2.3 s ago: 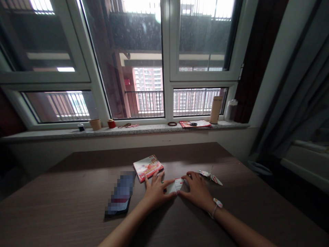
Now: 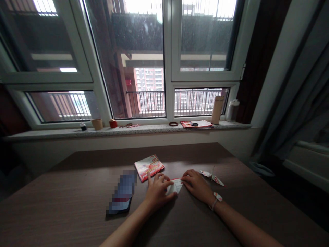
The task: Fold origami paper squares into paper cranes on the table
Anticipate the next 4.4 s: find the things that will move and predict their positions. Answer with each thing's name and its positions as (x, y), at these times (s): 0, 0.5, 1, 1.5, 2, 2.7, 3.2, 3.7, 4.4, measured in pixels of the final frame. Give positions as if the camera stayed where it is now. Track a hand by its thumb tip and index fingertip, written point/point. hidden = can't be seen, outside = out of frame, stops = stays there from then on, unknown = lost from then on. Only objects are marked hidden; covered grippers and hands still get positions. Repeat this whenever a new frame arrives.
red and white printed paper triangle: (176, 185) (177, 183) (176, 178) (176, 178) (175, 178) (178, 181) (179, 183) (178, 181) (177, 180)
left hand: (176, 194)/(175, 185) (175, 190)/(175, 187) (170, 180)/(171, 177) (166, 183)/(170, 172) (170, 185)/(173, 183) (176, 194)/(178, 185) (175, 191)/(177, 184) stops
right hand: (184, 181)/(180, 181) (184, 180)/(181, 181) (185, 178)/(182, 180) (186, 177)/(182, 176) (187, 180)/(182, 180) (184, 183)/(180, 182) (185, 182)/(180, 182) (182, 192)/(179, 182) (185, 189)/(180, 185)

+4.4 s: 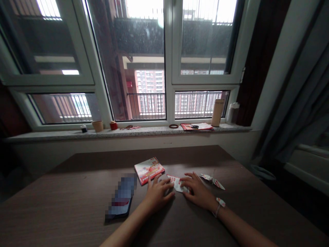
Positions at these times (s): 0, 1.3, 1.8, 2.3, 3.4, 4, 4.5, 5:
left hand: (174, 195)/(175, 187) (177, 199)/(177, 185) (179, 201)/(180, 185) (181, 203)/(181, 185) (179, 199)/(181, 189) (179, 200)/(181, 194) (179, 195)/(181, 185) (179, 194)/(181, 185)
right hand: (185, 193)/(180, 189) (185, 183)/(186, 181) (187, 185)/(183, 181) (187, 183)/(182, 179) (186, 184)/(182, 179) (185, 183)/(180, 178) (185, 183)/(181, 176) (185, 183)/(183, 183)

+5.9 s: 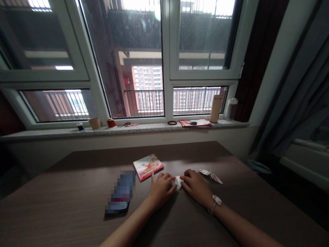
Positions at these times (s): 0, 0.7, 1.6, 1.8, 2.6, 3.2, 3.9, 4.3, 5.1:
right hand: (182, 182)/(179, 179) (182, 182)/(179, 178) (182, 182)/(179, 178) (182, 181)/(181, 178) (184, 181)/(181, 178) (187, 179)/(184, 179) (189, 177)/(186, 178) (190, 177)/(186, 178) (187, 175)/(187, 178)

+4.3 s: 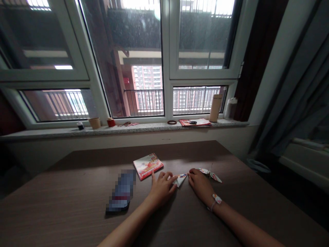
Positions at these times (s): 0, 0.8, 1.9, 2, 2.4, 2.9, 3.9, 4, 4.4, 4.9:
right hand: (189, 175)/(186, 176) (187, 174)/(186, 177) (183, 179)/(187, 179) (183, 180)/(187, 179) (183, 177)/(187, 179) (182, 181)/(187, 179) (180, 183)/(187, 178) (180, 182)/(187, 178) (179, 180)/(186, 178) (180, 184)/(187, 178)

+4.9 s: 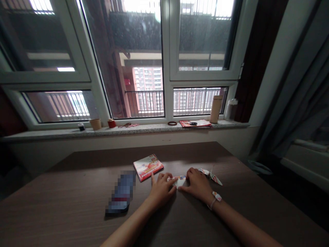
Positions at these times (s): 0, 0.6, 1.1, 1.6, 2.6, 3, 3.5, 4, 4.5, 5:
right hand: (180, 186)/(187, 179) (180, 186)/(187, 180) (180, 189)/(187, 180) (184, 181)/(182, 179) (187, 176)/(185, 174) (182, 179)/(183, 181) (184, 176)/(186, 178) (186, 176)/(187, 174) (184, 177)/(186, 180) (178, 191)/(184, 181)

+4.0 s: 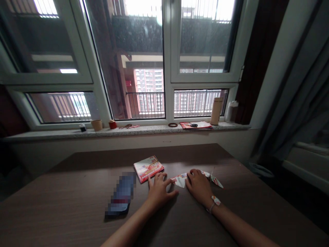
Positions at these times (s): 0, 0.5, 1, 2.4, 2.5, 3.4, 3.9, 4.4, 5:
red and white printed paper triangle: (181, 180) (176, 185) (178, 185) (178, 185) (178, 186) (177, 185) (175, 185) (175, 174) (176, 179)
left hand: (177, 193)/(174, 182) (173, 190)/(174, 182) (173, 188)/(175, 184) (173, 189)/(175, 184) (173, 189)/(175, 184) (172, 189)/(172, 180) (170, 187)/(173, 178) (168, 183)/(166, 167) (174, 187)/(176, 181)
right hand: (187, 178)/(187, 176) (185, 179)/(186, 182) (179, 193)/(184, 183) (179, 189)/(186, 183) (180, 186)/(185, 182) (189, 176)/(188, 177) (181, 181)/(177, 178) (183, 178)/(184, 181) (179, 184)/(179, 186)

